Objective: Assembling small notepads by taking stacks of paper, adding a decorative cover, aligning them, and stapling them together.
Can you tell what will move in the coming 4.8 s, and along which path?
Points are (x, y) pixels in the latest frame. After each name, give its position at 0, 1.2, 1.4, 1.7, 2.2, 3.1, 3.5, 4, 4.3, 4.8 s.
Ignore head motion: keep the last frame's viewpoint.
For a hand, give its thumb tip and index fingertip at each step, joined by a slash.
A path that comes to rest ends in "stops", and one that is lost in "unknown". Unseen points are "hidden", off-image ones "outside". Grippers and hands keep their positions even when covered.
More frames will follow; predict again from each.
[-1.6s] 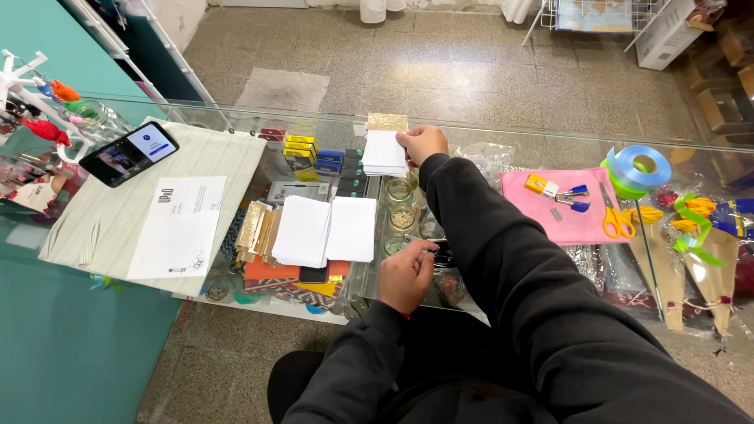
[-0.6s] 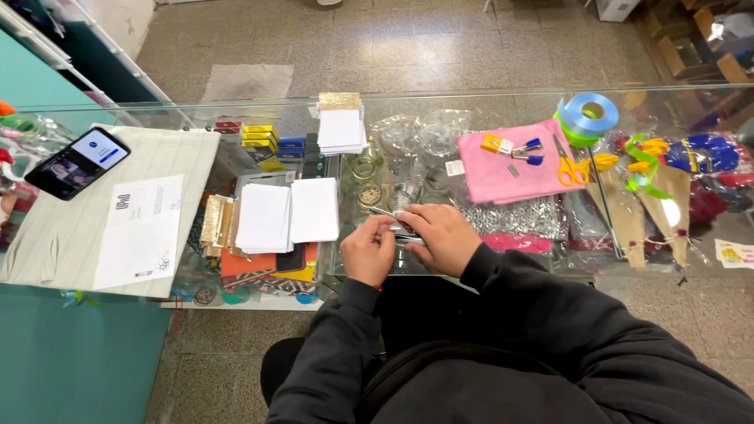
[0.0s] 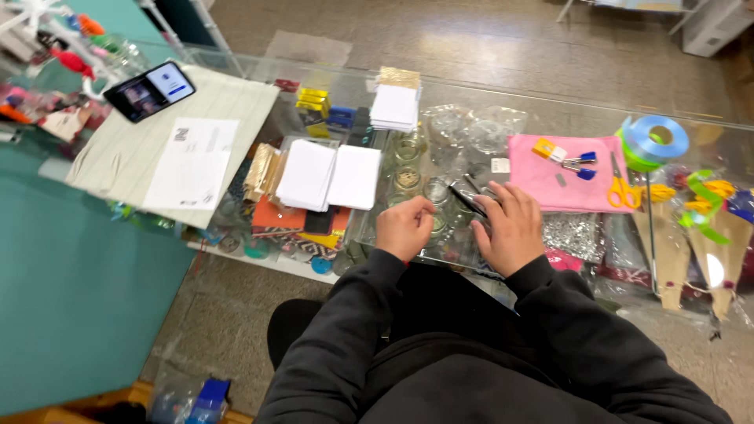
black and silver stapler: (474, 203) (500, 205) stops
small stack of white paper: (355, 177) (355, 177) (355, 177) (361, 171) (414, 178) (430, 202) (430, 206) stops
left hand: (427, 214)/(432, 212) (366, 197)/(363, 199) (365, 197)/(362, 200) (360, 189)/(358, 196) (421, 213)/(419, 206) (417, 215)/(415, 191) (368, 202)/(361, 192) (369, 198)/(353, 179) (373, 198)/(358, 185) (381, 189)/(357, 186)
right hand: (473, 223)/(478, 197) (427, 226)/(425, 222) (427, 223)/(428, 217) (430, 221)/(431, 214) (435, 190)/(416, 190) (440, 209)/(438, 199) stops

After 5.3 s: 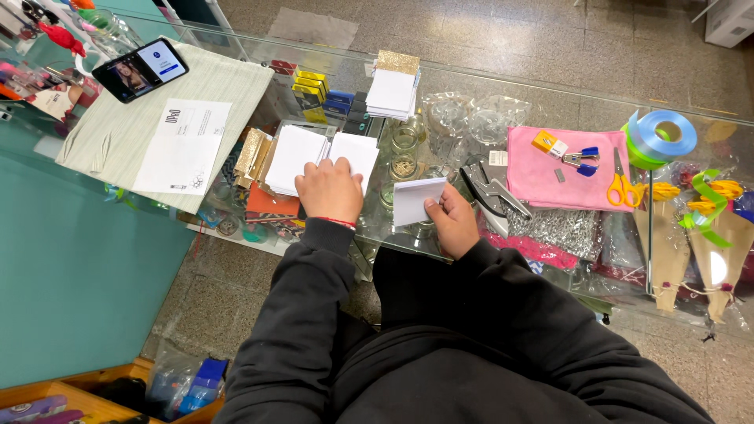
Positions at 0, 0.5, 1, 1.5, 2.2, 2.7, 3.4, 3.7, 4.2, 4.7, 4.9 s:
small stack of white paper: (418, 201) (417, 201) (418, 199) (433, 188) (428, 192) (424, 191) (421, 192) stops
few white paper sheets: hidden hidden hidden hidden hidden hidden hidden hidden (313, 146) (329, 147) (350, 161)
left hand: (358, 175)/(342, 176) (355, 179)/(336, 163) (347, 161)/(338, 156) (407, 188)/(416, 187) (423, 205)/(418, 191) (413, 200)/(416, 191) (412, 200)/(410, 192) (382, 200)/(385, 182) (334, 188)/(340, 184) (323, 176)/(320, 167) (349, 193)/(350, 181)
right hand: (428, 199)/(424, 188) (428, 199)/(424, 188) (430, 199)/(426, 188) (446, 193)/(451, 181) (433, 201)/(439, 175) (432, 206)/(437, 168) (431, 197)/(422, 182) (437, 197)/(432, 189) (434, 195)/(427, 190) stops

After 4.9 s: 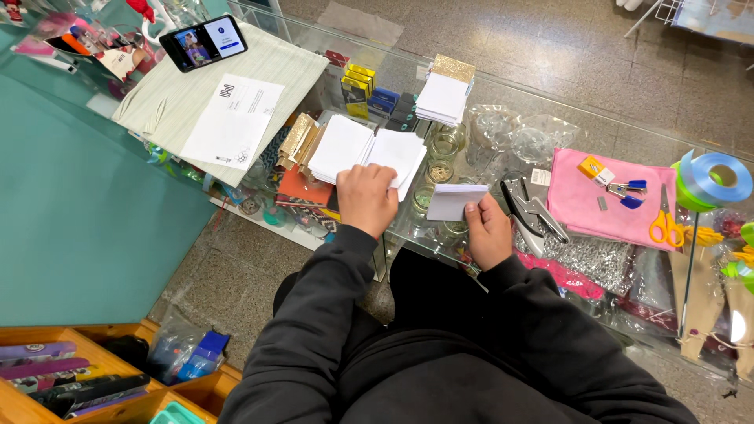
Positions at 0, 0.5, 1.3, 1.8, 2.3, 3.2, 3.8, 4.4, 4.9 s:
small stack of white paper: (456, 201) (454, 202) (453, 208) (452, 217) (455, 214) (460, 211) (467, 201) stops
gold glitter cover strip: hidden hidden (453, 178) (460, 184) (469, 181) (460, 174) (439, 196) (432, 197) (433, 193)
left hand: (390, 189)/(393, 177) (312, 149)/(312, 143) (427, 178)/(438, 165) (438, 172)/(441, 177) (462, 179)/(448, 184) (456, 182)/(444, 184) (441, 200)/(443, 192) (436, 200)/(441, 190) (436, 194)/(439, 184)
right hand: (473, 204)/(466, 196) (472, 203)/(464, 197) (472, 205)/(465, 202) (469, 207)/(461, 200) (470, 205)/(462, 197) (473, 204)/(471, 189) (485, 206)/(485, 189) stops

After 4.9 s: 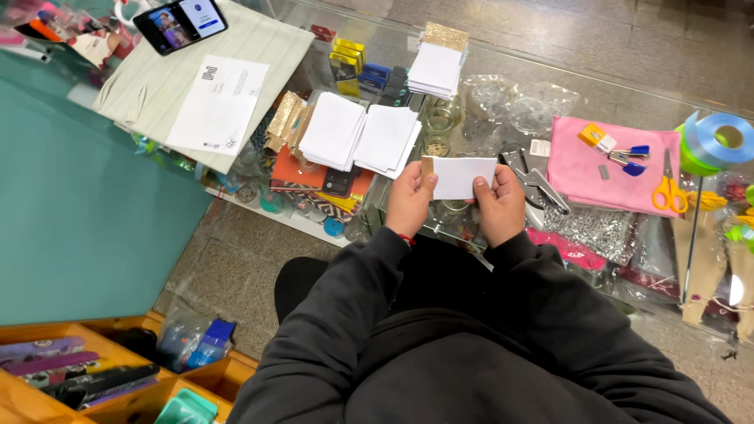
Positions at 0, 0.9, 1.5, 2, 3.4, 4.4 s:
small stack of white paper: (463, 178) (467, 155) (459, 156) (462, 190) (473, 171) (483, 163)
gold glitter cover strip: (428, 172) (451, 185) (462, 191) (430, 197) (423, 186) (423, 186)
few white paper sheets: (386, 138) (386, 138) (386, 138) (386, 138) (392, 118) (482, 148)
left hand: (431, 173)/(434, 162) (450, 181)/(446, 175) (459, 187)/(453, 182) (435, 187)/(435, 176) (391, 142)/(386, 146) (490, 175)/(479, 155)
right hand: (478, 178)/(480, 168) (467, 180)/(471, 174) (474, 178)/(473, 170) (476, 181)/(473, 178) (493, 171)/(494, 164) (474, 202)/(480, 200)

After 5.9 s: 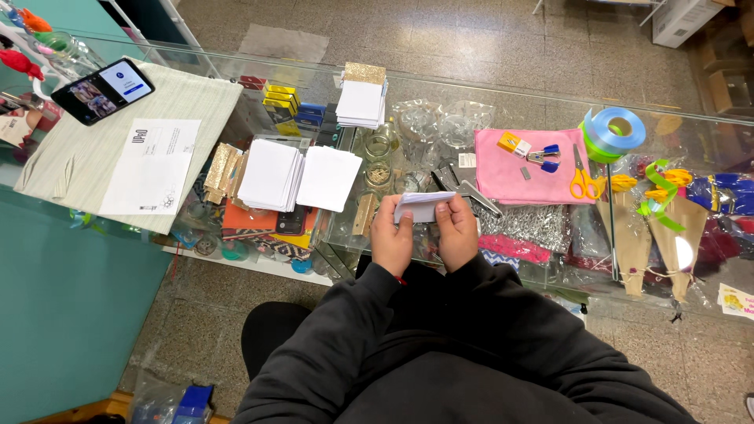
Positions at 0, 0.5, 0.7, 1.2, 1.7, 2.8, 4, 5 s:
small stack of white paper: (423, 206) (420, 204) (421, 206) (422, 199) (421, 197) (408, 220) (408, 231) (409, 178)
gold glitter cover strip: (365, 214) (365, 214) (365, 214) (365, 214) (365, 214) (378, 200) (396, 201) (417, 216)
left hand: (407, 213)/(406, 203) (405, 211)/(406, 201) (410, 211)/(409, 200) (403, 211)/(399, 195) (397, 219)/(383, 187) (367, 199)/(371, 188) (396, 211)/(393, 201) (415, 212)/(406, 207)
right hand: (445, 204)/(435, 196) (427, 205)/(424, 198) (432, 201)/(425, 200) (435, 202)/(429, 195) (436, 201)/(428, 193) (423, 214)/(415, 197) (413, 224)/(408, 186) (436, 202)/(430, 204)

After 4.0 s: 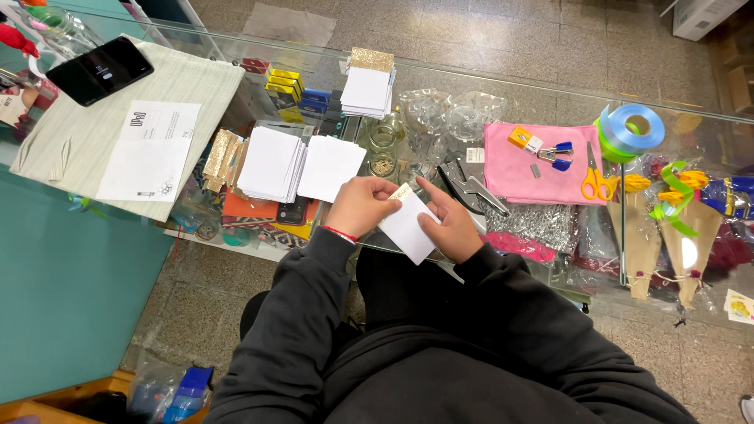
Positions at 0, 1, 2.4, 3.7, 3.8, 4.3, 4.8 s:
small stack of white paper: (411, 226) (414, 171) (426, 172) (417, 176) (416, 176) (420, 173) (401, 160)
gold glitter cover strip: (399, 194) (421, 211) (424, 209) (419, 210) (419, 210) (423, 208) (420, 194)
left hand: (399, 205)/(397, 194) (419, 207)/(410, 202) (415, 202)/(411, 195) (403, 194)/(403, 196) (404, 193)/(404, 192) (419, 208)/(412, 199) (407, 195)/(404, 198)
right hand: (417, 219)/(413, 179) (441, 197)/(434, 199) (443, 194)/(437, 194) (427, 205)/(430, 190) (427, 205)/(431, 190) (433, 203)/(435, 189) (447, 199)/(484, 166)

